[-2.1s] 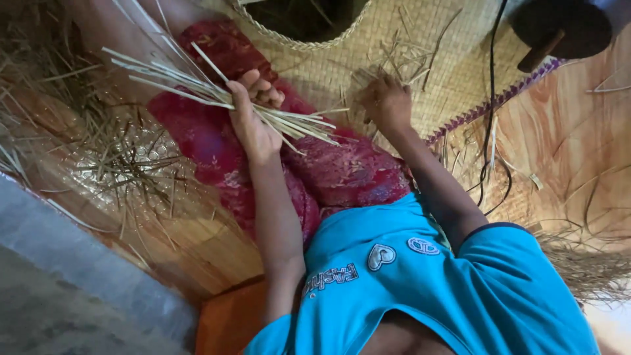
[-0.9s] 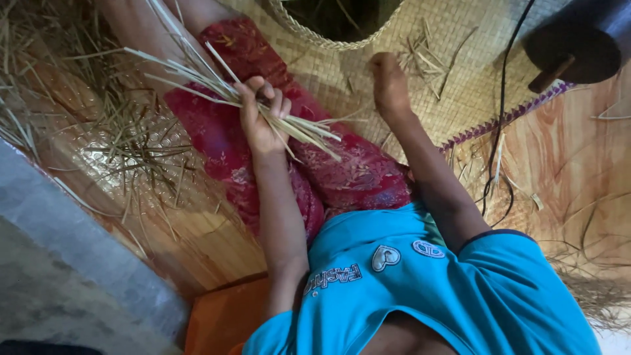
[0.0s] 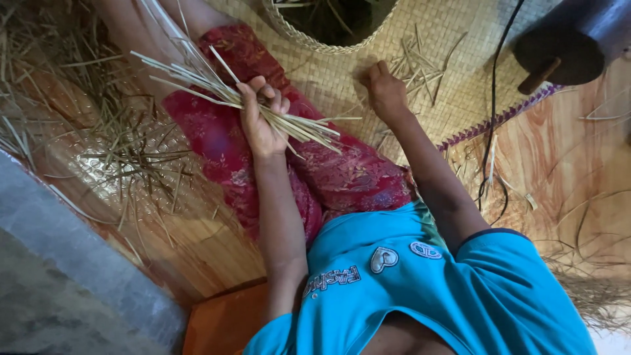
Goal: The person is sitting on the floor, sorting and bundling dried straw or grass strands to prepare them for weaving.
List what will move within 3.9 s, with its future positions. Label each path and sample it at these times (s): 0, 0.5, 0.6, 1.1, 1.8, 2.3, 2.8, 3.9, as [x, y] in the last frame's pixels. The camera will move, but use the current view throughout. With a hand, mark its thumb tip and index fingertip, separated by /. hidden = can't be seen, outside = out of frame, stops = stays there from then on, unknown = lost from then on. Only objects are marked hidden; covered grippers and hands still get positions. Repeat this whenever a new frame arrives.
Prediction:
bundle of long straw strands: [246, 105] [248, 109] [248, 112] [249, 108] [260, 100] [264, 99] [264, 98] [260, 94]
bunch of short straw scraps: [419, 67] [419, 67] [419, 67] [419, 67] [419, 67] [419, 67] [444, 65] [443, 43]
left hand: [241, 92]/[260, 81] [243, 96]/[261, 85] [244, 97]/[262, 86] [241, 94]/[259, 83] [250, 88]/[268, 78] [256, 85]/[273, 76] [255, 81]/[273, 72] [254, 76]/[273, 70]
right hand: [362, 78]/[372, 74] outside unknown

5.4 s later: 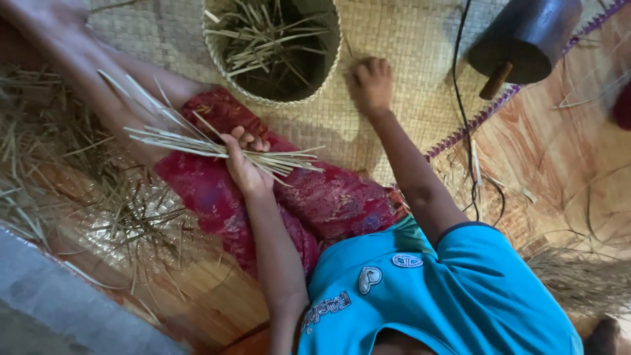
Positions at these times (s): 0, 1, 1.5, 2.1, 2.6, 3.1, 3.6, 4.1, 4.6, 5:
bundle of long straw strands: [232, 154] [236, 158] [231, 166] [231, 173] [233, 169] [236, 165] [236, 160] stops
bunch of short straw scraps: [355, 64] [258, 33] hidden hidden hidden hidden hidden hidden hidden hidden
left hand: [222, 139]/[239, 131] [227, 145]/[247, 132] [221, 155]/[237, 145] [221, 169]/[235, 171] [221, 160]/[237, 163] [223, 155]/[240, 154] [229, 145]/[247, 141] stops
right hand: [347, 70]/[356, 73] [271, 41]/[298, 19] [400, 57]/[409, 34] [326, 113]/[332, 70] [336, 110]/[339, 92] [329, 91]/[330, 69] [359, 85]/[360, 85] [355, 50]/[356, 50] [359, 114]/[350, 107] [361, 87]/[361, 93]

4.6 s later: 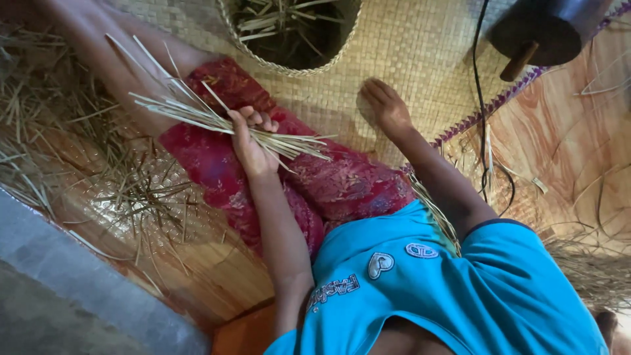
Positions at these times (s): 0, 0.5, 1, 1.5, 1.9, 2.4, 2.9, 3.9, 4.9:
bundle of long straw strands: [237, 129] [241, 130] [242, 134] [260, 274] [337, 329] [262, 166] [311, 134] [217, 156] [247, 141]
round woven basket: [290, 26] [290, 26] [290, 26] [287, 22] [285, 19] outside [302, 57] stops
single thin straw strand: hidden hidden hidden hidden hidden hidden hidden [293, 103] [263, 92]
left hand: [230, 116]/[250, 110] [234, 118]/[253, 111] [235, 120]/[255, 114] [232, 311]/[272, 315] outside [252, 153]/[280, 171] [326, 137]/[326, 151] [203, 159]/[213, 139] [240, 134]/[257, 117]
right hand: [372, 96]/[363, 87] [376, 64]/[376, 70] [380, 68]/[382, 70] [374, 83]/[375, 78] [307, 80]/[307, 53] [345, 74]/[354, 58] [292, 115]/[278, 101] [314, 112]/[305, 101] [300, 106]/[300, 105]

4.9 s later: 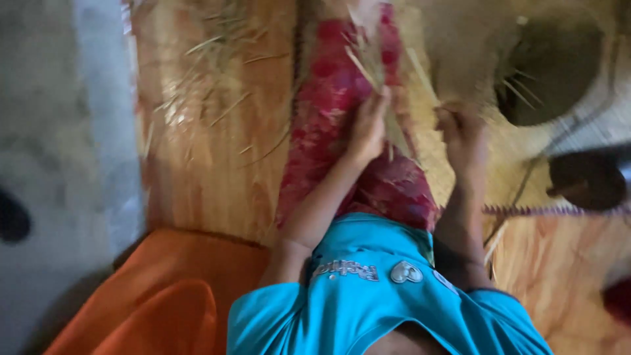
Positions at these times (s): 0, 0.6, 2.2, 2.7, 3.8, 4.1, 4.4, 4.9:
bundle of long straw strands: [381, 99] [398, 110] [458, 181] [422, 175] [407, 148] [415, 146] [410, 135] [387, 128]
single thin straw strand: [424, 79] [443, 121] hidden hidden hidden hidden hidden hidden
left hand: [391, 89]/[401, 91] [410, 117]/[416, 103] [438, 187]/[470, 173] [410, 173]/[408, 177] [412, 155]/[433, 124] [424, 145]/[422, 140] [410, 135]/[417, 137] [394, 135]/[397, 131]
right hand: [439, 113]/[439, 112] [449, 122]/[448, 123] [442, 147]/[436, 156] [438, 178]/[431, 170] [420, 161]/[425, 151] [420, 161]/[428, 154] [412, 157]/[416, 153] [390, 148]/[403, 140]

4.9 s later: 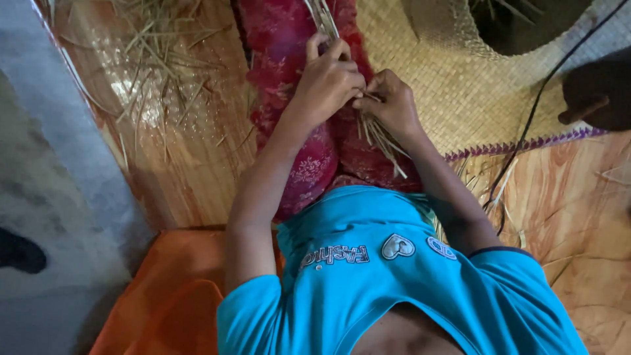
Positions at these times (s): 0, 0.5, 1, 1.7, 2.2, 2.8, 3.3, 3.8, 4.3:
bundle of long straw strands: [351, 84] [350, 78] [361, 79] [379, 78] [371, 80] [376, 81] [376, 80] [374, 79] [372, 74]
single thin straw strand: hidden [373, 91] [369, 82] [374, 80] [376, 82] [378, 84] [380, 83] [378, 76] [376, 75]
left hand: [360, 91]/[362, 85] [362, 91]/[361, 85] [361, 96]/[359, 89] [366, 92]/[363, 80] [367, 94]/[369, 82] [368, 92]/[372, 85] [368, 90]/[373, 79] [371, 86]/[371, 84] [372, 83]/[371, 80]
right hand: [359, 106]/[371, 94] [362, 92]/[367, 85] [375, 87]/[373, 82] [385, 83]/[386, 83] [372, 83]/[369, 79] [380, 67]/[376, 69] [382, 91]/[400, 62] [375, 85]/[378, 75] [379, 75]/[378, 73]

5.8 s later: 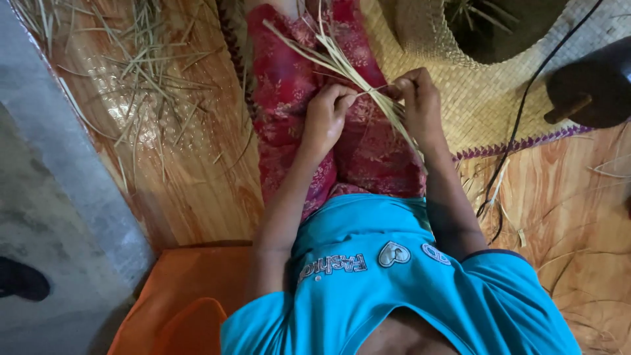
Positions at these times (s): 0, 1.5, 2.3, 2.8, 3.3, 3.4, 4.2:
left hand: [354, 99]/[355, 96] [363, 91]/[359, 91] [368, 98]/[363, 95] [369, 101]/[366, 96] [367, 99]/[361, 89] [367, 97]/[362, 87] [369, 94]/[362, 86]
right hand: [399, 80]/[398, 86] [368, 102]/[363, 85] [394, 5]/outside outside [360, 28]/[362, 18] [359, 38]/[359, 19] outside

